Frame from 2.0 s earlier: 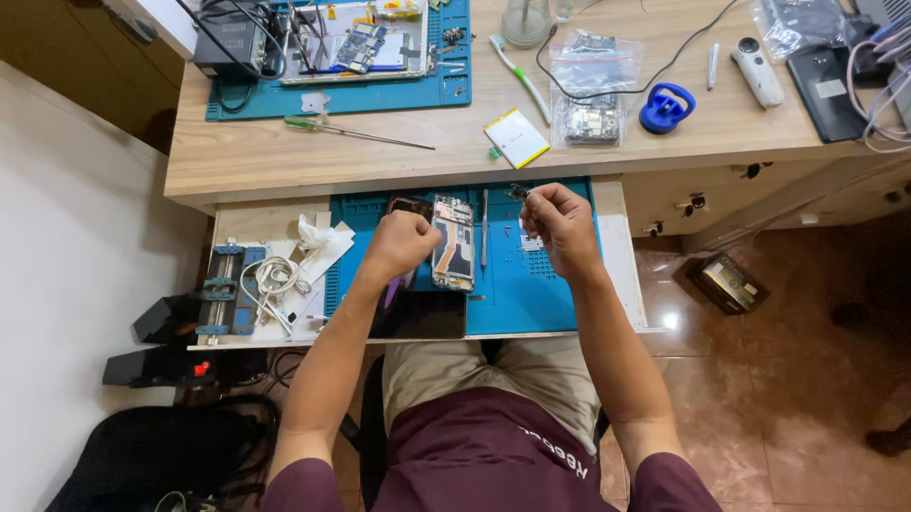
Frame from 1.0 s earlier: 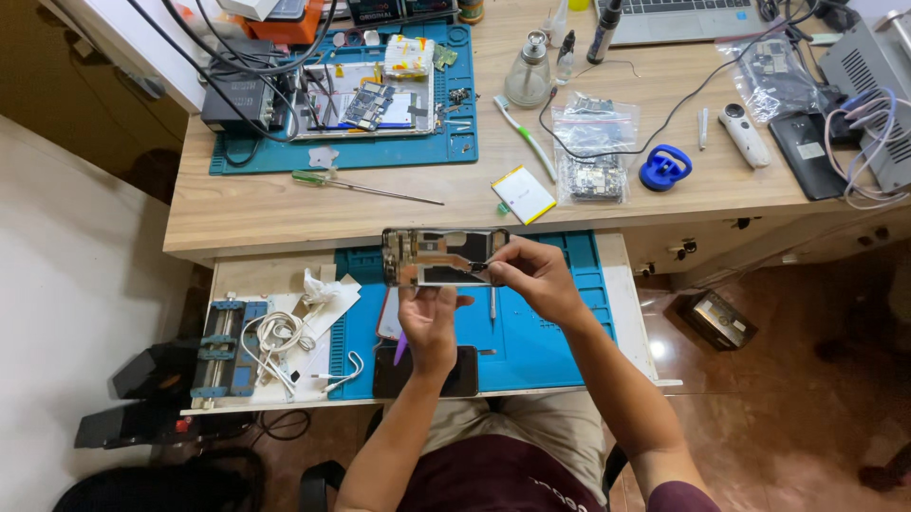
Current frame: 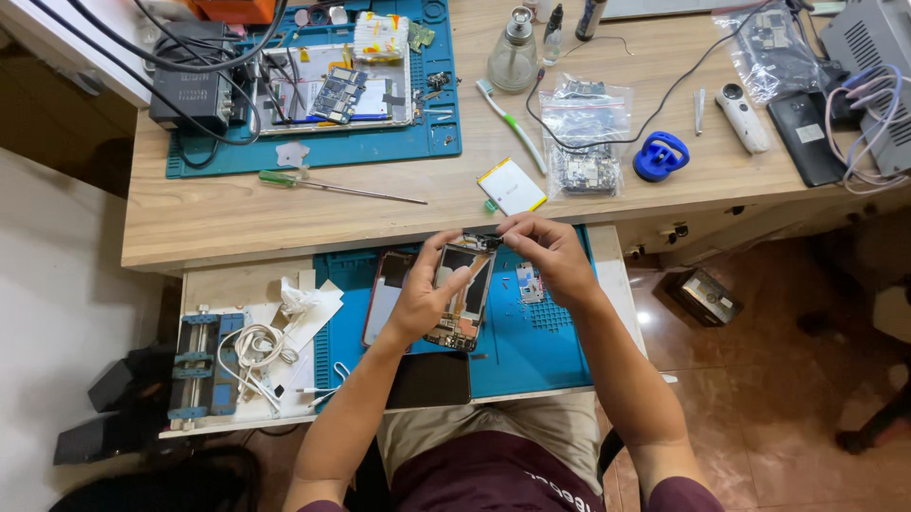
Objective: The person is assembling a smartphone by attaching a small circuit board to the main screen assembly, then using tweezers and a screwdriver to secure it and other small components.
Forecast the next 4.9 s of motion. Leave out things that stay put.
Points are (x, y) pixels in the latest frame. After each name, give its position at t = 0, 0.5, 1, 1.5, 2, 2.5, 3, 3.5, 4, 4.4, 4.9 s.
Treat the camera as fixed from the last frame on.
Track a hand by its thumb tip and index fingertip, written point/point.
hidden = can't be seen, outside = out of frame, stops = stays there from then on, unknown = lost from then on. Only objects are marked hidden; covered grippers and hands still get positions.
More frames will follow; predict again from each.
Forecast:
small dark circuit board: (492, 242) (466, 254) (466, 254) (467, 257) (471, 263) (491, 248) (471, 261) (488, 245) (497, 232) (492, 239) (487, 242)
left hand: (465, 268)/(461, 230) (443, 255)/(470, 262) (450, 257)/(472, 264) (458, 260)/(468, 277) (458, 262)/(465, 283) (464, 269)/(475, 250) (452, 260)/(467, 267) (453, 264)/(460, 262) (459, 271)/(451, 229) (463, 275)/(451, 227) (466, 275)/(457, 228)
right hand: (510, 235)/(504, 239) (481, 259)/(475, 251) (481, 260)/(475, 247) (482, 258)/(473, 245) (487, 262)/(474, 253) (503, 254)/(489, 238) (484, 261)/(482, 242) (500, 247)/(493, 236) (513, 235)/(512, 226) (507, 240)/(505, 232) (501, 239)/(502, 236)

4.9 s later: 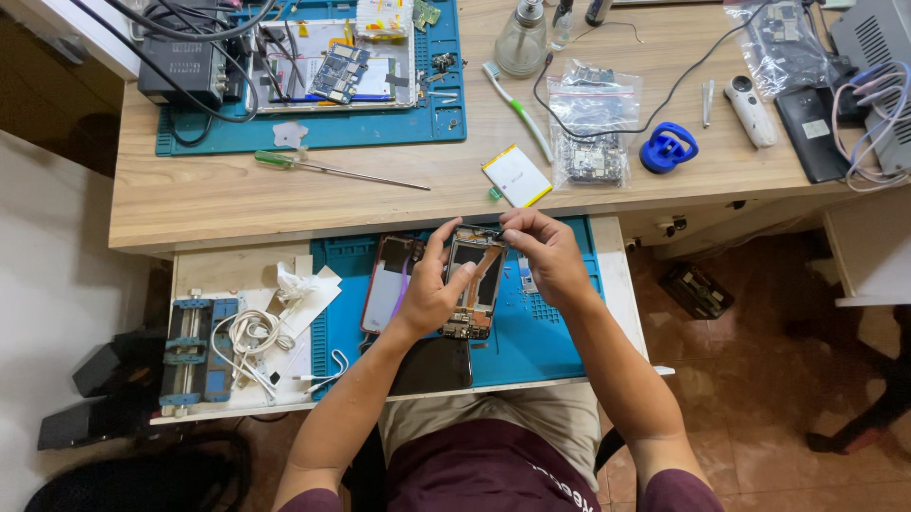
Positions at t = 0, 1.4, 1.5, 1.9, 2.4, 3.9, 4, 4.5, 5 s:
open smartphone screen assembly with orange flex cable: (471, 283) (472, 296) (472, 297) (469, 299) (470, 300) (473, 300) (475, 301) (473, 303) (478, 314)
small dark circuit board: (492, 233) (474, 246) (475, 247) (472, 248) (471, 247) (472, 256) (471, 253) (472, 253) (472, 263)
left hand: (471, 266)/(462, 218) (450, 246)/(468, 240) (450, 246)/(467, 241) (449, 245)/(464, 244) (444, 245)/(463, 241) (460, 259)/(468, 255) (455, 255)/(466, 254) (453, 257)/(464, 256) (458, 261)/(472, 263)
right hand: (507, 230)/(508, 227) (491, 246)/(490, 241) (491, 247)/(489, 242) (490, 248)/(485, 241) (491, 248)/(485, 241) (487, 252)/(487, 251) (486, 250)/(483, 250) (490, 249)/(484, 236) (484, 258)/(481, 250)

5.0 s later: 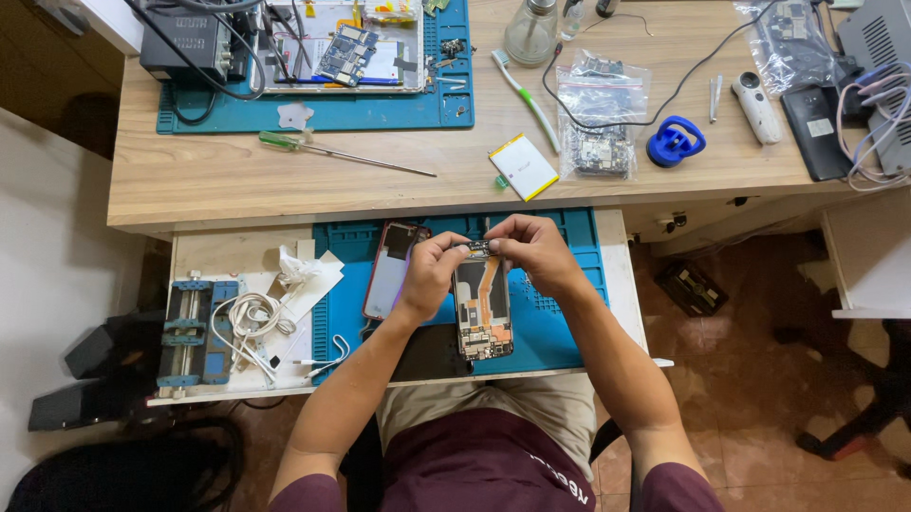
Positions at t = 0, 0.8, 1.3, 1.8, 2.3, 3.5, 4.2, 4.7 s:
right hand: (490, 245)/(487, 237) (488, 241)/(481, 237) (500, 231)/(490, 239) (490, 240)/(490, 245) (490, 251)/(483, 235) (493, 251)/(482, 216) (487, 256)/(489, 255) (488, 256)/(490, 254)

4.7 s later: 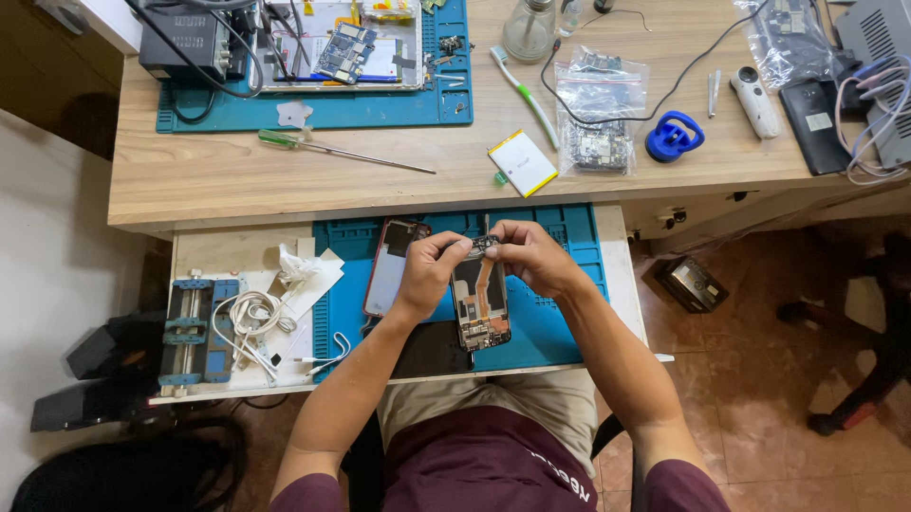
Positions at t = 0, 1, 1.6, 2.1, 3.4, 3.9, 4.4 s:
open smartphone screen assembly with orange flex cable: (480, 294) (468, 225) (501, 265) (453, 199) (468, 206) stops
small dark circuit board: (481, 245) (430, 188) (462, 301) (460, 259) (466, 261) (458, 251) (457, 251)
left hand: (467, 239)/(479, 256) (413, 215)/(418, 189) (448, 229)/(522, 262) (411, 205)/(473, 198) (445, 225)/(463, 193) (419, 196)/(479, 202) (426, 203)/(466, 195)
right hand: (487, 252)/(489, 250) (518, 221)/(494, 206) (520, 230)/(511, 188) (487, 239)/(485, 227) (479, 255)/(472, 236) (475, 245)/(467, 241) (475, 242)/(466, 241)

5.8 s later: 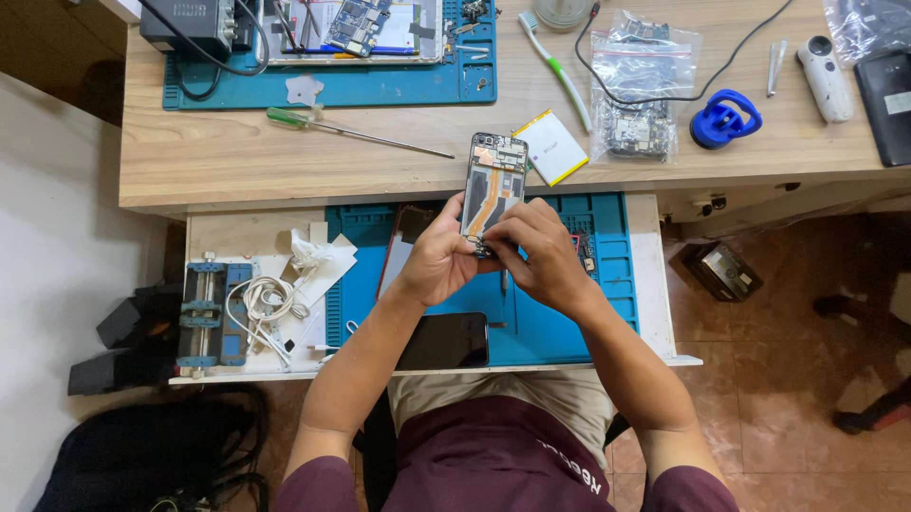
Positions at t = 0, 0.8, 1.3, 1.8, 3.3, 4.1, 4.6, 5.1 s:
open smartphone screen assembly with orange flex cable: (494, 195) (495, 196) (496, 196) (497, 196) (491, 239) (479, 282) stops
small dark circuit board: (481, 249) (482, 251) (483, 251) (484, 251) (472, 190) (496, 229) stops
left hand: (474, 248)/(486, 188) (478, 247)/(488, 191) (479, 248)/(491, 190) (480, 251)/(490, 191) (469, 214)/(472, 186) (482, 230)/(482, 214) (486, 235)/(489, 218) (491, 238)/(487, 234)
right hand: (491, 238)/(488, 241) (493, 239)/(487, 244) (492, 239)/(486, 245) (492, 240)/(488, 245) (513, 226)/(510, 216) (512, 233)/(500, 223) (510, 229)/(499, 221) (514, 225)/(503, 217)

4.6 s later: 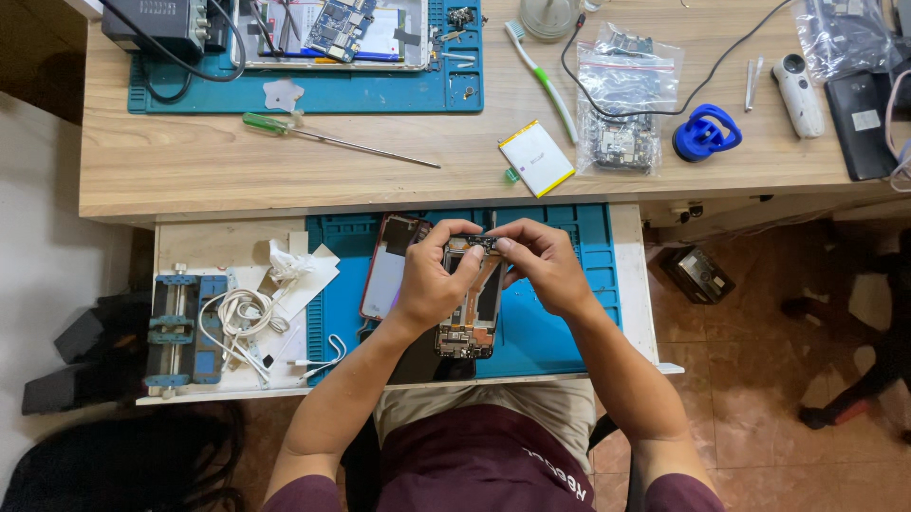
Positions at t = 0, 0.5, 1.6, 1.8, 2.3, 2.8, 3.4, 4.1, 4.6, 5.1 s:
left hand: (476, 249)/(479, 231) (482, 252)/(477, 248) (470, 257)/(466, 259) (468, 257)/(466, 261) stops
right hand: (500, 242)/(488, 233) (504, 237)/(492, 229) (495, 248)/(483, 237) (496, 249)/(483, 239) (496, 250)/(484, 241) (494, 250)/(481, 242) (484, 253)/(479, 245) stops

